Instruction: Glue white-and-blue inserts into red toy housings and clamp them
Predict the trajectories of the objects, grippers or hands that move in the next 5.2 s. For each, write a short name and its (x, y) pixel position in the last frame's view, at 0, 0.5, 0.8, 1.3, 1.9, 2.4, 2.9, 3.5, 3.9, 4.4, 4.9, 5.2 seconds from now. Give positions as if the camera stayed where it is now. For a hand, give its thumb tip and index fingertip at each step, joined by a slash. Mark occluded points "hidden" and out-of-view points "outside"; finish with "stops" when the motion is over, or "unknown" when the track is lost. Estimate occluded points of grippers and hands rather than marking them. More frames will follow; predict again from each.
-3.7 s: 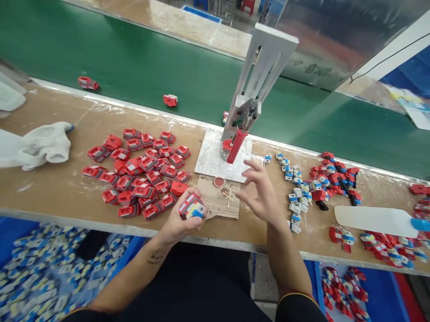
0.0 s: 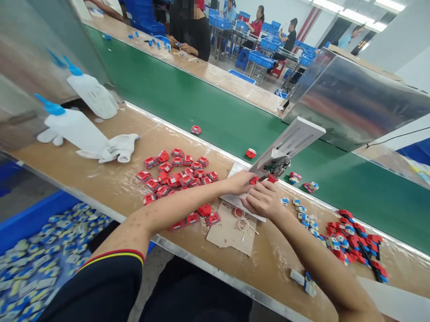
red toy housing: (196, 130) (215, 139) (225, 162) (236, 221) (235, 224) (233, 223) (232, 226) (232, 227) (230, 227) (229, 222) stops
cotton swab: (245, 232) (245, 232) (246, 232) (263, 231) (249, 228) (250, 227) (249, 232) (245, 227) (248, 228) (248, 231) (247, 226) (243, 227)
left hand: (251, 187)/(256, 181) (225, 126)/(224, 119) (221, 168)/(226, 151) (240, 233)/(236, 218) (240, 238)/(237, 221) (240, 234)/(239, 220) (239, 235)/(237, 221) (238, 237)/(239, 221) (238, 234)/(237, 219) (236, 229)/(235, 216) stops
right hand: (242, 198)/(250, 208) (260, 245)/(259, 245) (246, 230)/(243, 232) (265, 228)/(268, 231) (249, 226)/(252, 231) (251, 227)/(254, 230) (251, 230)/(254, 235) (248, 228)/(251, 235) (248, 227)/(251, 233) (250, 224)/(249, 228) (253, 229)/(256, 231) (246, 228)/(250, 232)

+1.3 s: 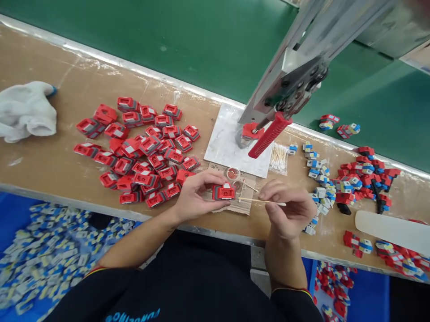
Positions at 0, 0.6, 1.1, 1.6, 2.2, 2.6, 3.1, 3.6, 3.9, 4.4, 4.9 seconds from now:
cotton swab: (262, 201) (242, 199) (243, 199) (241, 207) (235, 200) (240, 198) (243, 195) (239, 199) (234, 200) (238, 196) (250, 200)
right hand: (265, 200)/(269, 203) (241, 199)/(246, 204) (245, 199)/(248, 205) (243, 206)/(247, 214) (240, 202)/(244, 213) (241, 198)/(245, 208) (246, 187)/(244, 193) (247, 202)/(251, 206) (238, 200)/(242, 207) (243, 195)/(245, 204) (261, 203)/(265, 206)

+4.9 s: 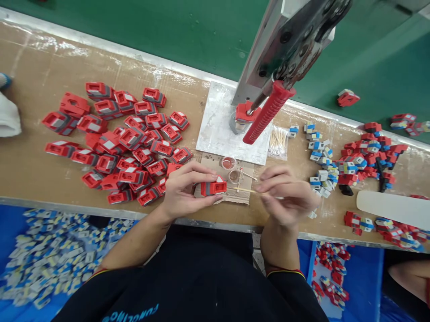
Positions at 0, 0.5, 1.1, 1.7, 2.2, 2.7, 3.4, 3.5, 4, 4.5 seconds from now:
red toy housing: (246, 113) (246, 113) (246, 113) (246, 113) (246, 113) (246, 113) (246, 113) (246, 113) (247, 114) (292, 83)
red toy housing: (214, 188) (207, 180) (206, 188) (242, 211) (234, 206) (230, 222) (144, 191) (144, 192) (154, 151) (226, 109)
white-and-blue insert: hidden hidden (326, 162) (276, 228) (250, 232) (240, 237) (144, 209) (146, 209) (171, 162) hidden
cotton swab: (247, 191) (239, 180) stops
left hand: (224, 196)/(220, 179) (214, 188)/(206, 174) (213, 196)/(202, 180) (243, 226)/(243, 204) (238, 218)/(244, 199) (240, 239)/(258, 217) (163, 221)/(151, 185) (166, 218)/(150, 178) (166, 159)/(173, 126) (227, 118)/(238, 103)
right hand: (258, 194)/(263, 198) (277, 181)/(281, 169) (312, 163)/(311, 153) (267, 241)/(282, 228) (248, 231)/(250, 236) (241, 241)/(229, 238) (249, 180)/(238, 153) unknown

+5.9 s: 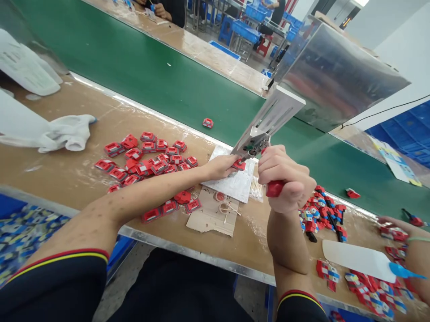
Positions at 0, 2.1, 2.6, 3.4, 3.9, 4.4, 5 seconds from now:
red toy housing: (208, 123) hidden hidden (201, 216) (205, 207) (208, 209) (208, 213)
cotton swab: (226, 215) (226, 215) (226, 215) (226, 215) (227, 214) (226, 215) (235, 211)
red toggle press lever: (273, 179) (245, 168) stops

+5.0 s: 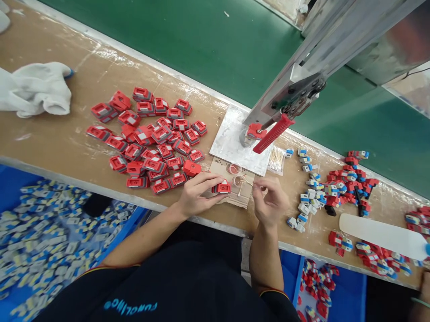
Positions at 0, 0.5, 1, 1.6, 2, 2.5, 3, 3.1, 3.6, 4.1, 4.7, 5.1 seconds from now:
red toy housing: (221, 188) (222, 191) (222, 191) (222, 191) (221, 191) (219, 192) stops
cotton swab: (252, 185) (235, 194) (233, 192) (233, 197) (234, 195) (233, 196) (236, 191) (235, 196) (234, 196) (234, 194) (232, 198) (243, 196)
left hand: (227, 192)/(227, 181) (229, 197)/(227, 185) (229, 197)/(227, 184) (227, 197)/(225, 185) (227, 196)/(224, 186) (225, 193)/(224, 187) (226, 196)/(225, 189) (226, 196)/(225, 188) (227, 199)/(226, 190) stops
right hand: (253, 184)/(251, 186) (242, 193)/(243, 194) (241, 191)/(241, 193) (237, 197)/(236, 198) (240, 195)/(236, 196) (239, 196)/(235, 197) (243, 194)/(239, 195) (242, 194)/(239, 195) (241, 195)/(236, 197) (241, 195)/(236, 196) (239, 199)/(234, 201) (256, 199)/(254, 200)

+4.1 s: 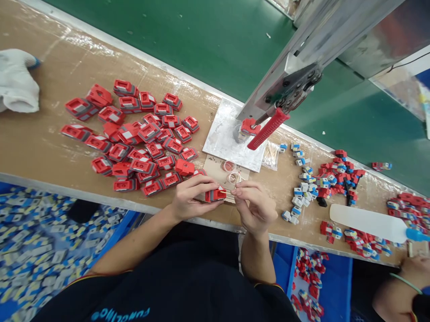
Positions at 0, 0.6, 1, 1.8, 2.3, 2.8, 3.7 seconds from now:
red toy housing: (216, 195) (216, 196) (214, 195) (210, 188) (213, 187) (212, 190) (209, 188)
cotton swab: (229, 193) (227, 198) (239, 194) (238, 184) stops
left hand: (222, 198)/(221, 188) (223, 200)/(220, 189) (222, 201)/(219, 186) (214, 192)/(208, 180) (218, 193)/(212, 181) (221, 198)/(215, 181) (215, 190)/(210, 180)
right hand: (236, 194)/(232, 196) (235, 198)/(229, 201) (252, 197)/(250, 199) (290, 182)/(289, 175) (279, 168)/(276, 164) (245, 188)/(245, 183) (293, 157)/(294, 151)

